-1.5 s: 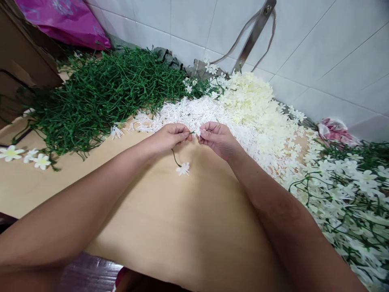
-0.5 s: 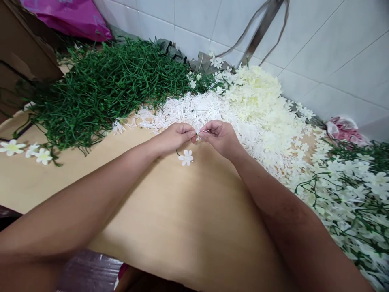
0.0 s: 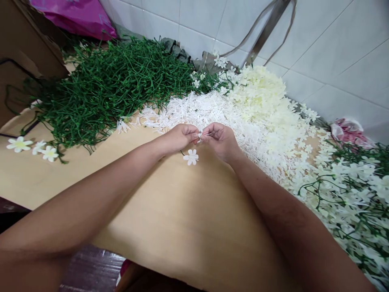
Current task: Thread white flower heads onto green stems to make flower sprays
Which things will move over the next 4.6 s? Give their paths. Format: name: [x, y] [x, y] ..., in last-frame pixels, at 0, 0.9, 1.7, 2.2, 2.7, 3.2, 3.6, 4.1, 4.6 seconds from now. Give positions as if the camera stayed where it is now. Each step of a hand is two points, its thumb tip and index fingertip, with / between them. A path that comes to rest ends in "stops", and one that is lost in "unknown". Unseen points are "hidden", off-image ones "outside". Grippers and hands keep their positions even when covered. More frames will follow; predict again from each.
green stem with white flower: [184, 151] [181, 151] [180, 156] [193, 138] hidden hidden hidden hidden hidden
white flower head: [201, 135] [203, 135] [201, 141] [219, 127] hidden hidden hidden hidden hidden
left hand: [199, 136]/[196, 142] [203, 136]/[200, 147] [199, 143]/[195, 150] [206, 121]/[202, 142] [205, 133]/[205, 144] [199, 137]/[202, 142] [205, 133]/[204, 143] [194, 107]/[197, 108] [156, 87]/[153, 68]
right hand: [195, 138]/[203, 135] [202, 137]/[205, 135] [196, 145]/[204, 140] [222, 133]/[227, 127] [377, 12]/outside [172, 105]/[167, 104] [187, 89]/[186, 90] [209, 116]/[210, 115] [203, 114]/[206, 115]

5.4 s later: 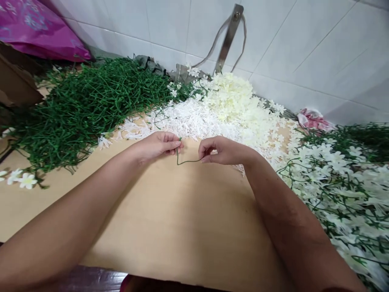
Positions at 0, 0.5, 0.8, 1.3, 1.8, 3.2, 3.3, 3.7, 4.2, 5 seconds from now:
forked green stem: [181, 163] [178, 173] [178, 174] [179, 181] [179, 181] [181, 183] stops
left hand: [187, 145]/[182, 148] [189, 160]/[187, 163] [188, 160]/[185, 164] [191, 167]/[183, 170] [191, 166]/[185, 170] [172, 132]/[168, 134] [174, 132]/[170, 136] [175, 134]/[170, 138] [177, 135]/[172, 139] [177, 137]/[174, 139]
right hand: [204, 164]/[204, 163] [198, 132]/[198, 133] [222, 113]/[225, 112] [234, 114]/[228, 113] [226, 118]/[228, 117] [175, 133]/[180, 129] [175, 129]/[182, 128] [178, 131]/[181, 130] [182, 130]/[181, 133] [181, 135]/[181, 135]

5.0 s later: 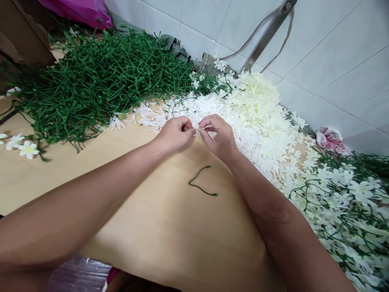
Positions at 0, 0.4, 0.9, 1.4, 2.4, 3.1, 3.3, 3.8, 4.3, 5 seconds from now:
forked green stem: [192, 182] [192, 182] [192, 182] [192, 182] [192, 182] [192, 182] [192, 182] [189, 159] [189, 155] [186, 161]
white flower head: [196, 129] [197, 132] [197, 132] [196, 130] [198, 129] [202, 131] [220, 138] [213, 144] [213, 142] [207, 149]
left hand: [195, 132]/[191, 134] [194, 131]/[192, 133] [195, 132]/[192, 133] [194, 131]/[191, 133] [197, 127]/[194, 130] [199, 131]/[198, 132] [210, 164]/[205, 159] [204, 145]/[204, 144] [208, 144]/[204, 145] [201, 149]/[201, 151]
right hand: [201, 130]/[201, 131] [205, 129]/[204, 131] [202, 130]/[201, 132] [200, 133]/[200, 132] [197, 128]/[203, 130] [202, 133]/[205, 130] [220, 136]/[222, 136] [216, 144]/[216, 143] [216, 143]/[216, 143] [203, 152]/[211, 150]

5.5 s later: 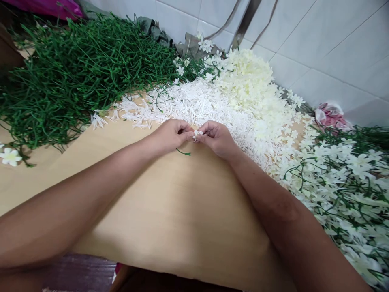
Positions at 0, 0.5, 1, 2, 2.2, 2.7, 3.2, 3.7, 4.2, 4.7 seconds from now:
forked green stem: [177, 148] [177, 150] [176, 151] [184, 157] [179, 168] [180, 172] stops
white flower head: [196, 134] [196, 136] [194, 139] [215, 161] [209, 176] [210, 182] stops
white flower head: hidden hidden hidden hidden hidden [221, 116] [195, 128] [192, 127] [192, 128] [190, 130]
left hand: [194, 136]/[192, 139] [193, 134]/[191, 143] [191, 138]/[186, 144] [203, 135]/[199, 143] [206, 155]/[203, 158] [199, 132]/[198, 131] [193, 126]/[191, 128] [190, 128]/[190, 124] [193, 132]/[191, 127] [190, 135]/[192, 131]
right hand: [191, 139]/[201, 136] [192, 139]/[199, 138] [186, 143]/[197, 139] [255, 129]/[266, 124] [262, 124]/[266, 122] [217, 121]/[219, 109] [205, 127]/[206, 117] [214, 132]/[212, 135] [200, 128]/[197, 134] [196, 129]/[192, 134]

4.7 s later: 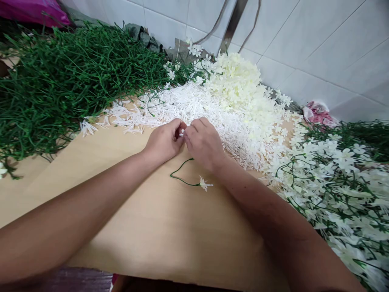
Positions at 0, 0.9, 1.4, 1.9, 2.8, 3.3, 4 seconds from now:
forked green stem: [173, 175] [173, 175] [183, 173] [182, 165] [175, 155] [171, 159] [167, 162]
white flower head: [204, 184] [204, 184] [211, 181] [199, 170] [192, 162] [182, 165] [178, 171]
white flower head: [182, 133] [197, 128] [200, 132] [199, 131] [192, 135] [188, 139] [186, 145]
left hand: [183, 138]/[185, 134] [191, 188]/[188, 177] [195, 158]/[190, 153] [188, 149]/[186, 148] [189, 136]/[187, 137] [186, 139]/[184, 140] [186, 145]/[183, 146]
right hand: [188, 132]/[185, 137] [196, 125]/[200, 127] [199, 129]/[202, 129] [200, 130]/[203, 132] [192, 136]/[196, 134] [185, 140]/[192, 139] [183, 149]/[192, 146]

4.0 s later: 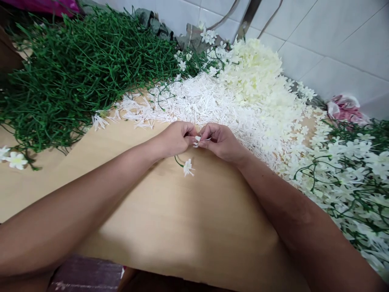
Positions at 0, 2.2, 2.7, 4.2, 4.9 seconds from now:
left hand: [197, 142]/[194, 143] [200, 135]/[200, 144] [195, 117]/[198, 122] [208, 132]/[201, 138] [205, 134]/[203, 137]
right hand: [195, 146]/[204, 143] [233, 40]/[207, 59] [192, 67]/[191, 81] [257, 100]/[257, 101] [237, 95]/[235, 94]

